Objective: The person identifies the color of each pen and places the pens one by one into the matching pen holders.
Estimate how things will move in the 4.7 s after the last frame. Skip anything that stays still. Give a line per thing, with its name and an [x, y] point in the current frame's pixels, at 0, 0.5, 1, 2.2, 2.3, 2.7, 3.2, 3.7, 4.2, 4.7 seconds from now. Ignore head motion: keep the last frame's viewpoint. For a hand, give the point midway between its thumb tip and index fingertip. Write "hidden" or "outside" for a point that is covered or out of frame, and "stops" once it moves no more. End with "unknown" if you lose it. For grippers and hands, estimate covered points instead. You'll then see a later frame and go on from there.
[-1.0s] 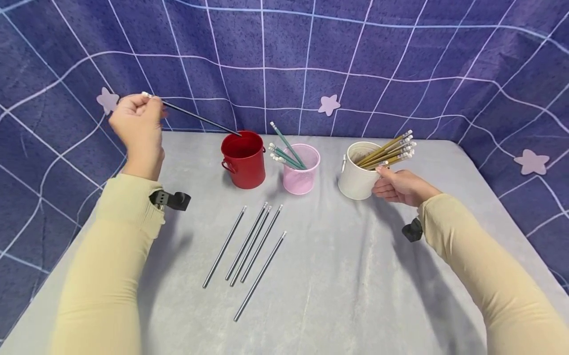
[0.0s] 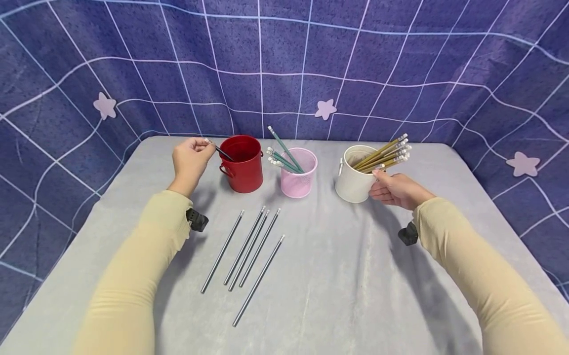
dark blue pencil with white eraser: [222, 251] [222, 251] [222, 251] [183, 211] [178, 206] [157, 167] [162, 124] [224, 137] [230, 148] [230, 154]
left hand: [205, 145] [204, 151] [226, 215] [171, 189] [165, 185] [139, 151] [137, 121] [207, 133] [220, 148] [219, 153]

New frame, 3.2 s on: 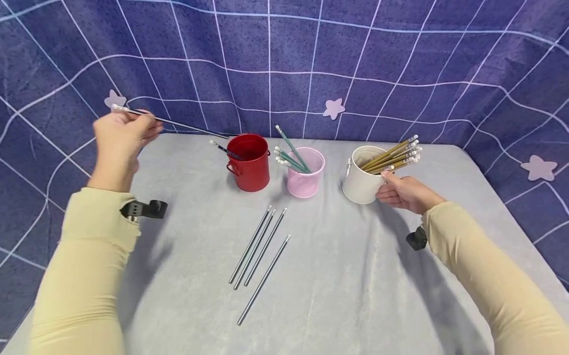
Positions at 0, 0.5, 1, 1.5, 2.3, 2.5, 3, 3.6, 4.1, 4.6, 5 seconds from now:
dark blue pencil with white eraser: [171, 122] [232, 136] [238, 147] [238, 152] [230, 150] stops
dark blue pencil with white eraser: [250, 245] [250, 245] [250, 245] [250, 245] [250, 245] [250, 245] [250, 245] [250, 244] [242, 241] [224, 219] [202, 163]
left hand: [147, 119] [215, 131] [227, 146] [226, 151] [220, 158] [223, 166] [248, 224] [251, 229] [243, 225] [220, 205] [194, 160]

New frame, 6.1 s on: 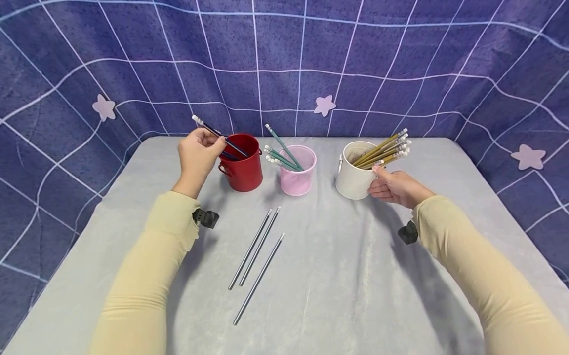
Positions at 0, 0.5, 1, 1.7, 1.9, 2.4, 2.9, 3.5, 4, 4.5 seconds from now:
dark blue pencil with white eraser: [221, 137] [223, 150] [220, 150] [221, 150] [221, 150] hidden hidden hidden hidden hidden
dark blue pencil with white eraser: [250, 249] [250, 249] [250, 249] [250, 249] [250, 249] [250, 249] [251, 250] [247, 250] [246, 226] [247, 188]
left hand: [214, 139] [218, 154] [214, 156] [212, 155] [212, 159] [241, 215] [253, 230] [251, 232] [246, 211] [239, 170]

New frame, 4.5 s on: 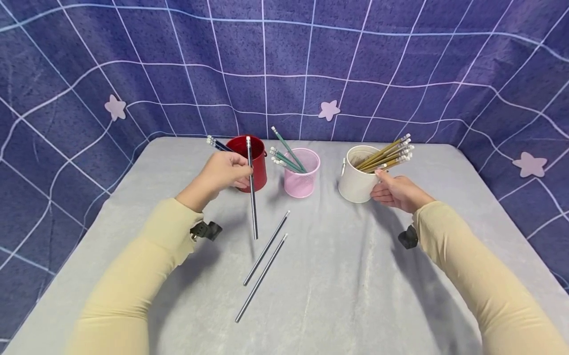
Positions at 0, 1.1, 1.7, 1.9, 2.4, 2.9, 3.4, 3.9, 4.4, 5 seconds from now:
dark blue pencil with white eraser: [252, 188] [215, 128] [225, 135] [227, 139] [228, 149] [228, 151] [228, 150] hidden hidden hidden
dark blue pencil with white eraser: [267, 248] [267, 248] [267, 248] [267, 248] [267, 248] [267, 248] [267, 248] [267, 248] [270, 249] [255, 242]
left hand: [245, 170] [200, 126] [216, 135] [220, 141] [219, 154] [219, 154] [227, 170] [255, 230] [267, 239] [255, 234]

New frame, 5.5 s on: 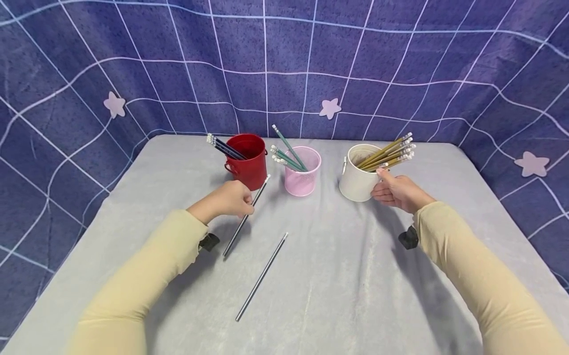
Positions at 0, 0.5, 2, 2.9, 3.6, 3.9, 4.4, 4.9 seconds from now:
dark blue pencil with white eraser: [246, 216] [237, 189] [239, 132] [230, 148] [229, 147] hidden hidden hidden
left hand: [238, 208] [229, 185] [233, 142] [225, 149] [233, 172] [252, 202] [270, 241] [272, 241]

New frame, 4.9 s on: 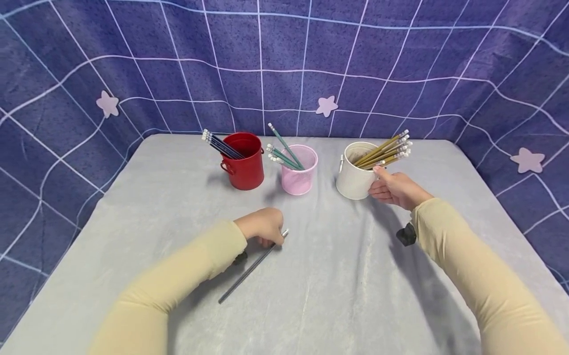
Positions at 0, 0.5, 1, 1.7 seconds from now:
dark blue pencil with white eraser: [254, 266] [245, 221] [242, 169] hidden
left hand: [269, 241] [247, 190] [229, 143] unknown

